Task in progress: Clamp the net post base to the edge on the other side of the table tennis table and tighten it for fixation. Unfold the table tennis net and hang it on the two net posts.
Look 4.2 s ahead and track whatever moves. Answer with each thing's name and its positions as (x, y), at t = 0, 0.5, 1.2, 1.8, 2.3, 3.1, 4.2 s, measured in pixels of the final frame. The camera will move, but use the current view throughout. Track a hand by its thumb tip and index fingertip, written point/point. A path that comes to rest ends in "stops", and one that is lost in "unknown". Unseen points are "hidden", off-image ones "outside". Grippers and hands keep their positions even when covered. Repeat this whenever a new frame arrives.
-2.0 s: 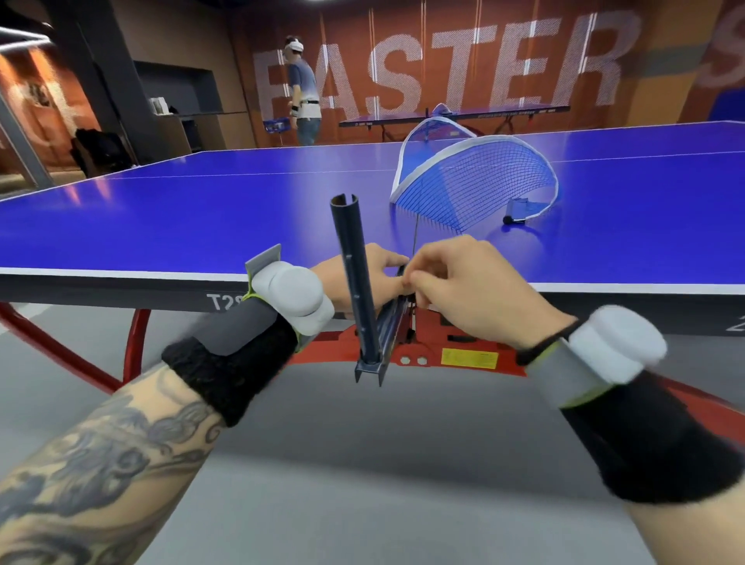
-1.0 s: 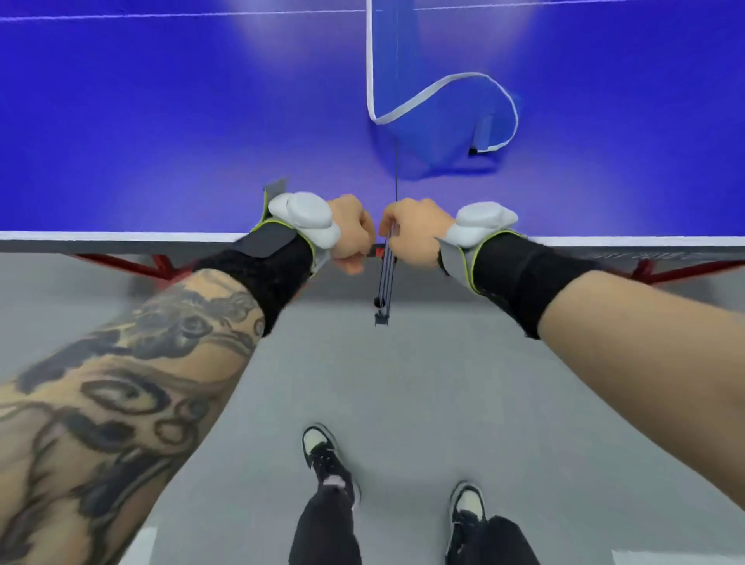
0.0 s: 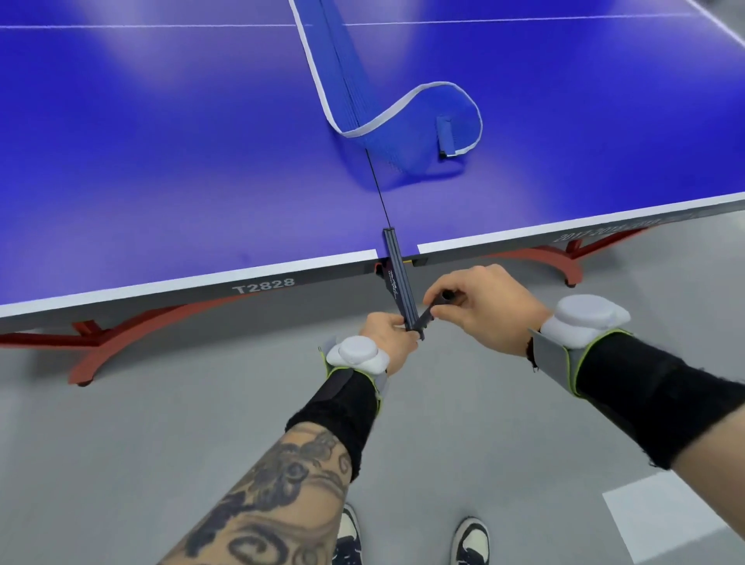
blue table tennis net with white trim: (334, 52) (334, 52) (334, 52) (334, 52) (334, 52) (334, 52) (329, 24)
left hand: (417, 340)/(425, 329) (424, 339)/(426, 327) (420, 342)/(409, 321) (420, 343)/(410, 323) (389, 314)/(408, 305) (465, 142)/(463, 145) (422, 64)/(413, 79)
right hand: (433, 305)/(426, 304) (437, 299)/(430, 297) (436, 301)/(432, 300) (434, 305)/(431, 303) (450, 311)/(437, 301) (484, 169)/(482, 162) (460, 91)/(448, 67)

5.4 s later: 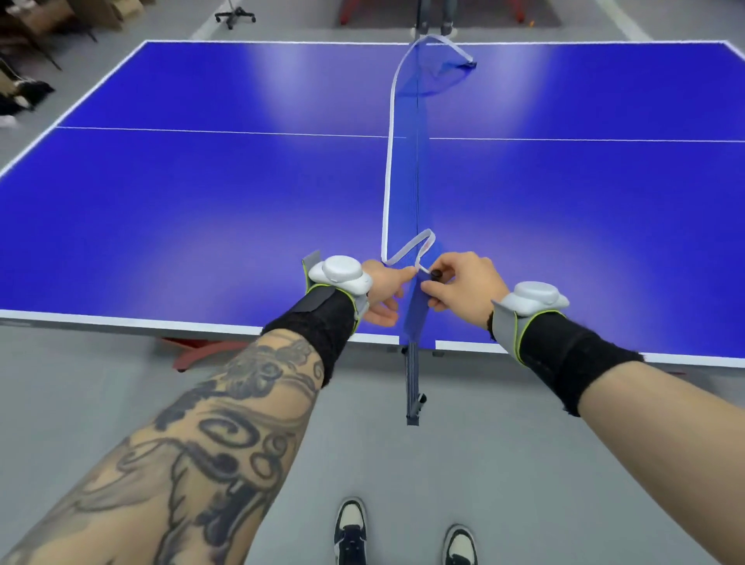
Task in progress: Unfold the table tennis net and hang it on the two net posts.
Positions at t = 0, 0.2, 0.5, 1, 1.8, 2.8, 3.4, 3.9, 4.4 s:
blue table tennis net with white trim: (406, 157) (415, 163) (421, 167) (408, 179) (399, 188) (401, 197) (398, 201) (397, 201) (396, 210)
left hand: (417, 265)/(404, 293) (422, 303)/(416, 327) (432, 329)/(417, 344) (415, 374)/(417, 364) (416, 391)/(412, 376) (414, 394)/(413, 374) (414, 390)/(413, 370) (412, 393)/(411, 375) (411, 397)/(409, 378)
right hand: (429, 281)/(432, 281) (439, 293)/(444, 295) (452, 310)/(461, 301) (430, 329)/(441, 326) (423, 354)/(432, 348) (427, 372)/(440, 371) (431, 371)/(442, 370) (426, 369)/(440, 368) (418, 377)/(435, 375)

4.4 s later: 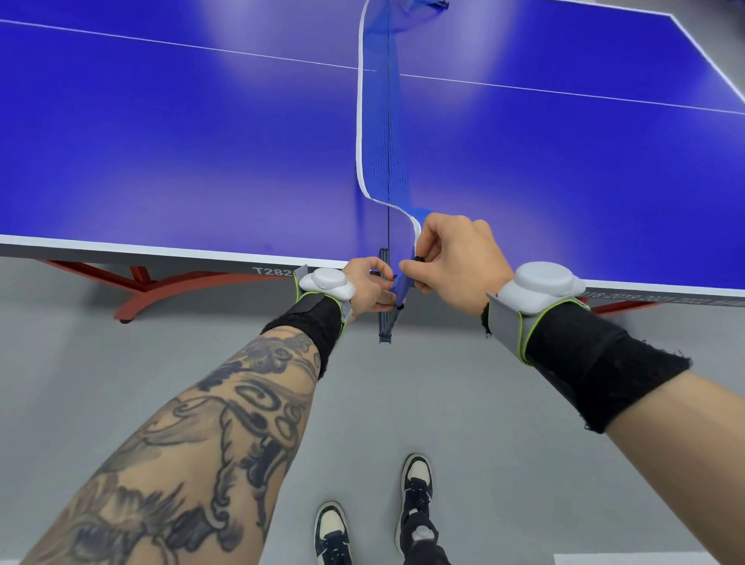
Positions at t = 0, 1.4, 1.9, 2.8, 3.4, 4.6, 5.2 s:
blue table tennis net with white trim: (381, 107) (382, 116) (383, 121) (389, 109) outside stops
left hand: (390, 302)/(390, 282) (378, 317)/(385, 314) (389, 325)/(389, 314) (385, 300)/(392, 298) (455, 125)/(446, 135) outside outside
right hand: (406, 263)/(423, 257) (400, 300)/(400, 304) (398, 307)/(396, 301) (393, 301)/(397, 299) (457, 143)/(467, 148) outside outside

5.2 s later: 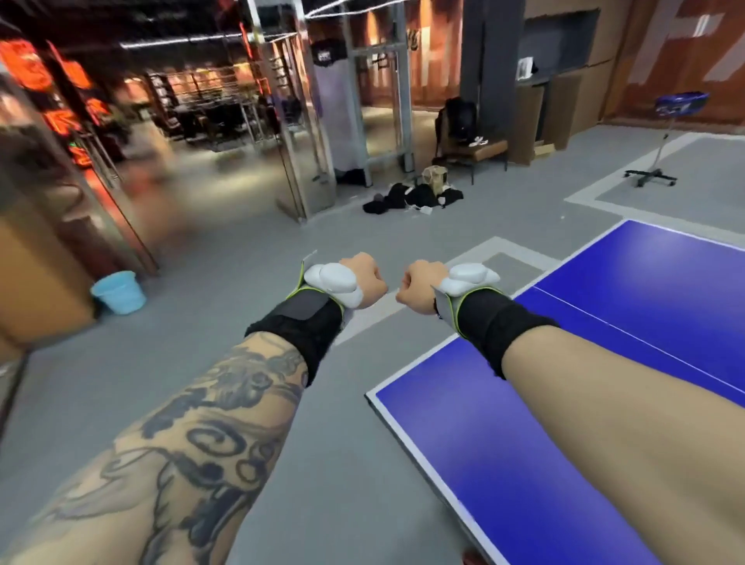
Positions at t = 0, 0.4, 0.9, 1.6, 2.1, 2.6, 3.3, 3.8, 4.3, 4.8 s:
left hand: (384, 293)/(376, 301) (317, 224)/(311, 226) (387, 172)/(380, 168) (530, 100)/(522, 97) (635, 77)/(626, 72) (744, 60)/(734, 53) outside outside outside outside
right hand: (408, 300)/(414, 303) (335, 226)/(340, 229) (400, 166)/(402, 170) (542, 104)/(547, 108) (648, 80)/(650, 87) outside outside outside outside outside

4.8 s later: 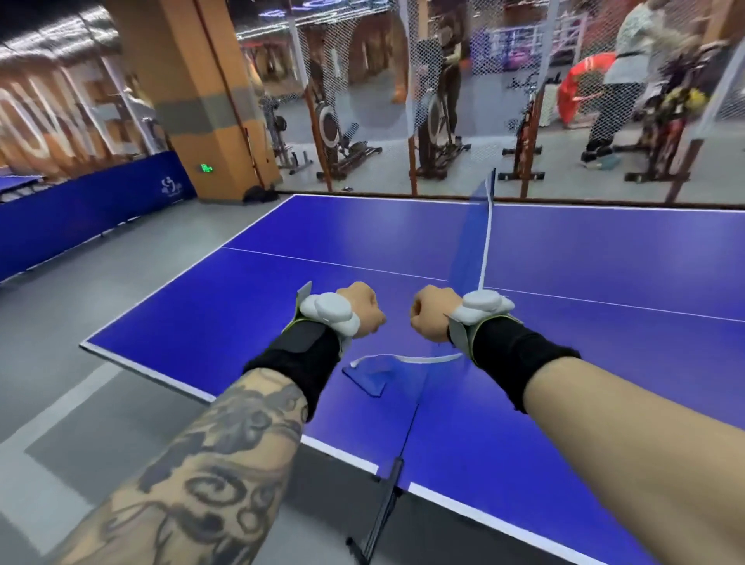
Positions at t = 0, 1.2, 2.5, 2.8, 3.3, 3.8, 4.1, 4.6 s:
blue table tennis net with white trim: (468, 262) (410, 272) (389, 258) (386, 284) (370, 304) (336, 341) (349, 345) (353, 341)
left hand: (380, 322)/(370, 327) (350, 359)/(356, 339) (366, 344)/(362, 341) (368, 370)/(359, 377) (349, 410)/(341, 432) (326, 446)/(317, 458) (334, 484)/(338, 492) (353, 494)/(356, 499)
right hand: (416, 319)/(416, 323) (351, 344)/(363, 346) (335, 339)/(350, 343) (338, 380)/(354, 382) (328, 428)/(328, 430) (350, 454)/(345, 446) (339, 466)/(346, 467) (352, 456)/(350, 465)

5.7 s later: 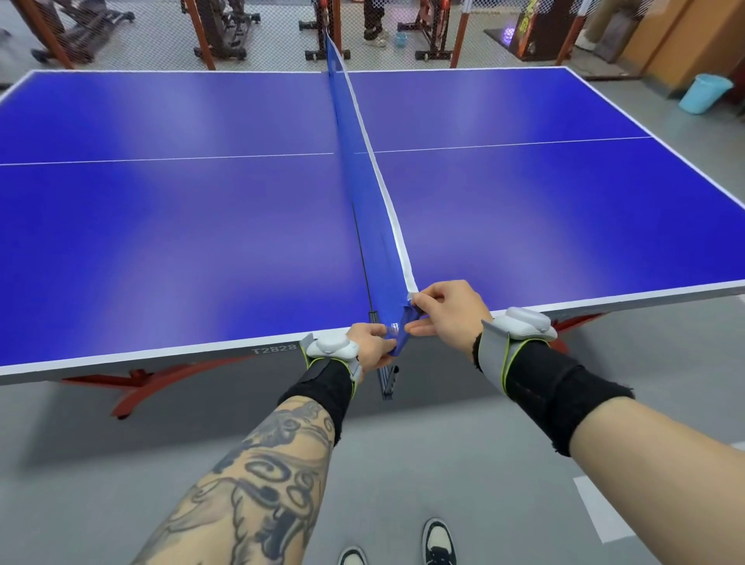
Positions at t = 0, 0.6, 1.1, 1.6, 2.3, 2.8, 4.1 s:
blue table tennis net with white trim: (365, 181) (357, 191) (356, 186) (361, 192) (359, 193) (357, 195) (358, 199)
left hand: (393, 344)/(397, 340) (387, 362)/(391, 358) (389, 361)/(390, 359) (393, 359)/(392, 358) (392, 360)/(393, 362) (389, 362)/(387, 360) (386, 365)/(382, 366)
right hand: (415, 297)/(413, 310) (402, 306)/(406, 324) (394, 315)/(400, 324) (407, 320)/(409, 329) (399, 333)/(409, 330) (408, 327)/(412, 319) (405, 330)/(406, 323)

